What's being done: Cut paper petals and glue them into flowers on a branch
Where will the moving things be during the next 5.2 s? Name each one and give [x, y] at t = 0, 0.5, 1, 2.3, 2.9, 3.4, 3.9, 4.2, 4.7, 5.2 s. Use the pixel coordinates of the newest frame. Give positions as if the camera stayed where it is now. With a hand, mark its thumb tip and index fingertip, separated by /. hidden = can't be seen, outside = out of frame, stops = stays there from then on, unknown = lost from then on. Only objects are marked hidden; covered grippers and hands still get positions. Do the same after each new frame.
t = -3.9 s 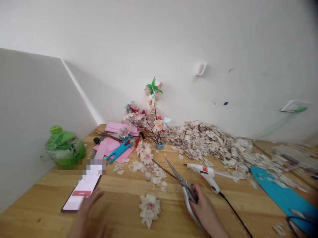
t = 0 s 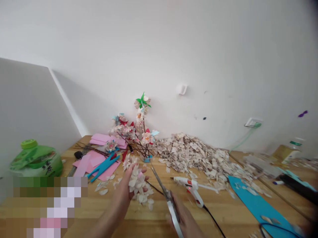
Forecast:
silver scissors: hidden [157, 192] [158, 195] hidden [179, 194] [177, 193] [171, 184] stops
white paper flower with pink center: [138, 181] [138, 174] [142, 177] [139, 175] [108, 162] [123, 171] [129, 172] [135, 179] [138, 177] [142, 181]
white hot glue gun: [189, 184] [189, 184] [189, 184] [189, 184] [189, 184] [189, 184] [189, 181] [189, 180] [176, 205] [177, 198]
left hand: [133, 165]/[137, 163] [133, 163]/[138, 157] [139, 167]/[140, 159] [138, 159]/[142, 158] [107, 152]/[115, 146] [122, 157]/[129, 155] [134, 170]/[135, 161] [138, 168]/[138, 163] [136, 169]/[138, 163] [139, 171]/[143, 166]

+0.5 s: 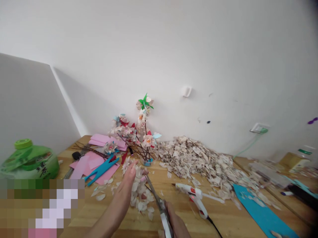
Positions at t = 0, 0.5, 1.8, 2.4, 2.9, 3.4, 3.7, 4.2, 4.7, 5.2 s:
silver scissors: [161, 207] [162, 211] hidden [186, 210] [184, 210] [177, 199] stops
white paper flower with pink center: [139, 181] [143, 185] [140, 182] [107, 166] [122, 177] [129, 179] [135, 186] [139, 185] [143, 189] [146, 192]
white hot glue gun: [192, 192] [192, 192] [192, 192] [192, 192] [192, 192] [193, 190] [193, 188] [180, 219] [181, 210] [179, 203]
left hand: [134, 169]/[139, 162] [141, 174]/[141, 164] [139, 165]/[144, 163] [106, 155]/[115, 150] [122, 162]/[130, 160] [135, 177]/[136, 166] [139, 175]/[139, 168] [137, 176]/[139, 168] [140, 179]/[144, 172] [142, 182]/[146, 174]
right hand: [162, 230]/[160, 204] [159, 236]/[157, 210] unknown

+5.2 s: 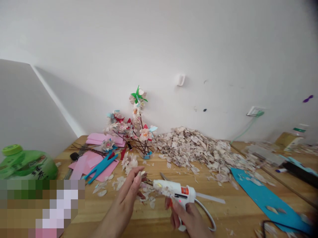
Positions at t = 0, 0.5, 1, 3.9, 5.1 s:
white hot glue gun: [177, 191] [177, 192] [177, 193] [174, 202] hidden
left hand: [137, 175]/[143, 167] [138, 176]/[144, 168] [134, 173]/[141, 166] [132, 167]/[139, 166] [131, 166]/[139, 166]
right hand: [172, 198]/[167, 210] [172, 199]/[166, 211] [172, 201]/[169, 212] [167, 210]/[165, 200] unknown

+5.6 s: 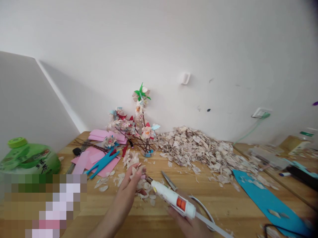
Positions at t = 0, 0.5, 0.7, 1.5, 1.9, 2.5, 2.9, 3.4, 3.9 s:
white paper flower with pink center: [141, 180] [141, 180] [141, 180] [141, 180] [142, 181] [140, 180] [138, 179] [118, 166] [112, 162]
white hot glue gun: [176, 201] [176, 202] [175, 202] [176, 201] [175, 202] [176, 201] [180, 196] [197, 173] [196, 175]
left hand: [141, 167]/[141, 164] [139, 168]/[142, 163] [141, 168]/[143, 164] [139, 166]/[141, 162] [141, 169]/[144, 165] [137, 165]/[140, 162] [137, 164]/[143, 164] [116, 155]/[124, 152] [109, 152]/[117, 149]
right hand: [170, 207]/[168, 192] [168, 206]/[170, 212] [168, 207]/[170, 211] [168, 207]/[169, 210] [167, 209]/[168, 209] [168, 206]/[169, 209] [171, 202]/[172, 209] [192, 176]/[193, 181] [214, 173]/[229, 164]

